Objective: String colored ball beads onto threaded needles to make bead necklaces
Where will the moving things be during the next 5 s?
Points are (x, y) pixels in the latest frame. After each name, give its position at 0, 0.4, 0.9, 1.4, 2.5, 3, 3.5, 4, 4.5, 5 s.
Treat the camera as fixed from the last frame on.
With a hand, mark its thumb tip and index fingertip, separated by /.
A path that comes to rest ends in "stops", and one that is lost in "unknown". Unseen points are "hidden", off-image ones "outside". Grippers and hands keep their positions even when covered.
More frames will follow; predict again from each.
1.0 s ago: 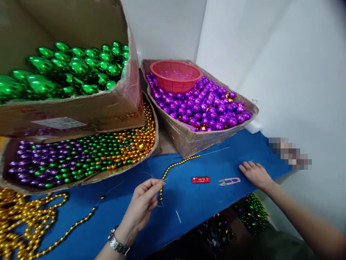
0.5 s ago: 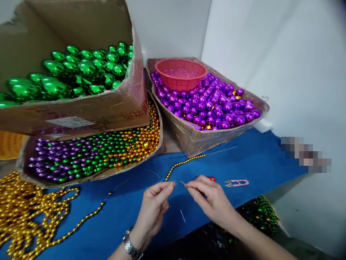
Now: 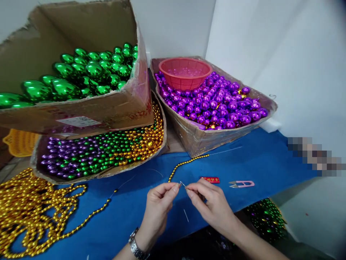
long metal needle: (184, 186) (184, 186) (184, 188) (182, 190) (244, 50) (210, 70) (182, 86) (156, 161) (154, 165) (153, 165)
short gold bead strand on thread: (184, 162) (184, 162) (184, 162) (184, 162) (212, 153) (214, 157) (216, 159) stops
left hand: (180, 186)/(181, 188) (180, 187)/(181, 189) (180, 188)/(181, 190) (181, 185)/(183, 187) (172, 174)/(173, 180) (161, 162)/(164, 168) (115, 153)/(119, 154) (124, 163)/(127, 164) (125, 147)/(132, 146) (126, 149)/(134, 149)
right hand: (191, 192)/(185, 194) (190, 193)/(186, 195) (191, 193)/(185, 196) (187, 195)/(183, 200) (213, 111)/(210, 115) unknown

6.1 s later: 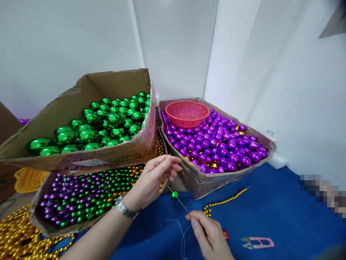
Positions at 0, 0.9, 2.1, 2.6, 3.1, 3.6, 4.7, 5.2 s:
long metal needle: (180, 202) (188, 206) (171, 211) (169, 215) (162, 220) (159, 223) (157, 226) (154, 224)
small green bead: (175, 195) (195, 219) (175, 218) (173, 222) (166, 228) (163, 230) (162, 232) (162, 233)
medium gold ball bead: hidden hidden (156, 197) (151, 206) (141, 213) (136, 215) (135, 219) (146, 223)
left hand: (171, 160)/(180, 162) (154, 178)/(150, 180) (157, 199)/(158, 187) (153, 210)/(152, 196) (145, 219)/(143, 205) (139, 220)/(139, 207) (139, 224)/(138, 208) (97, 201)/(99, 197)
right hand: (194, 220)/(187, 223) (199, 231)/(193, 225) (184, 227)/(177, 226) (182, 230)/(176, 225) (177, 237)/(172, 230) (173, 238)/(168, 232) (172, 240)/(166, 236) unknown

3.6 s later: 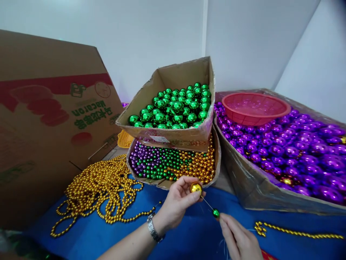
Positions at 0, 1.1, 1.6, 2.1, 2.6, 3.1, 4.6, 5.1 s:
long metal needle: (208, 204) (207, 206) (204, 203) (201, 199) (199, 191) (212, 211) hidden hidden
small green bead: (216, 213) (215, 215) (215, 216) (215, 217) (216, 213) (216, 215) hidden (244, 223)
medium gold ball bead: (196, 189) (195, 192) (200, 199) (205, 205) (206, 201) (207, 204) hidden hidden
small purple bead: hidden hidden hidden hidden (189, 181) (202, 198) hidden hidden
left hand: (200, 194)/(197, 183) (199, 197)/(196, 184) (161, 165)/(162, 163) (167, 160)/(167, 159) (189, 179)/(192, 177) (203, 195)/(202, 190) (188, 121)/(189, 118) (188, 125)/(188, 115)

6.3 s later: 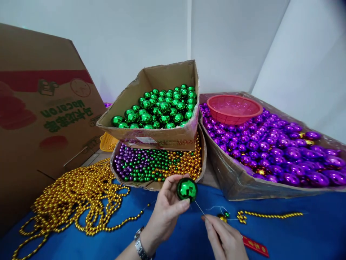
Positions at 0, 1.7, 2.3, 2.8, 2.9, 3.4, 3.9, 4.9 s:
long metal needle: (199, 207) (192, 195) (197, 194) (194, 190) (194, 191) (193, 191) (193, 192) hidden
large green ball bead: (187, 190) (202, 211) (209, 209) (205, 205) (204, 206) (203, 206) (203, 206) (224, 231)
left hand: (190, 200)/(182, 177) (176, 175)/(180, 170) (189, 173)/(189, 171) (184, 174)/(186, 172) (184, 175)/(185, 173) (185, 180)/(185, 174) (184, 178)/(185, 174) (223, 197)/(228, 197)
right hand: (209, 227)/(201, 222) (215, 228)/(207, 230) (221, 228)/(214, 233) (216, 226)/(210, 226) (217, 226)/(210, 226) (216, 226)/(209, 226) (216, 226)/(209, 227) (221, 219)/(210, 216)

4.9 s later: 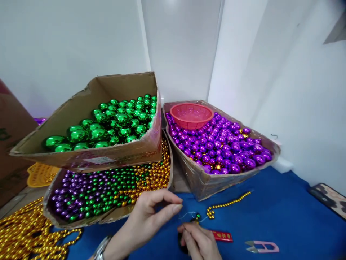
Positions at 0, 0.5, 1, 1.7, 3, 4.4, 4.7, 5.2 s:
long metal needle: hidden hidden (182, 206) (169, 221) (188, 205) (176, 224) (175, 228) (163, 221)
large green ball bead: (184, 243) (181, 253) stops
medium purple ball bead: hidden hidden (168, 178) (147, 203) (156, 207) (153, 210) (156, 218) (172, 228)
left hand: (180, 209)/(184, 206) (197, 141)/(195, 138) (164, 175)/(169, 168) (144, 197)/(149, 190) (154, 204)/(158, 195) (152, 208)/(155, 199) (158, 219)/(159, 205) (152, 222)/(157, 206)

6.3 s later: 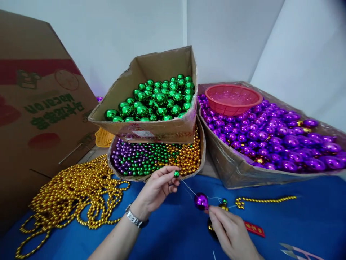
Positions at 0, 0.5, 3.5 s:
left hand: (175, 173)/(178, 169) (179, 176)/(179, 173) (205, 156)/(208, 150)

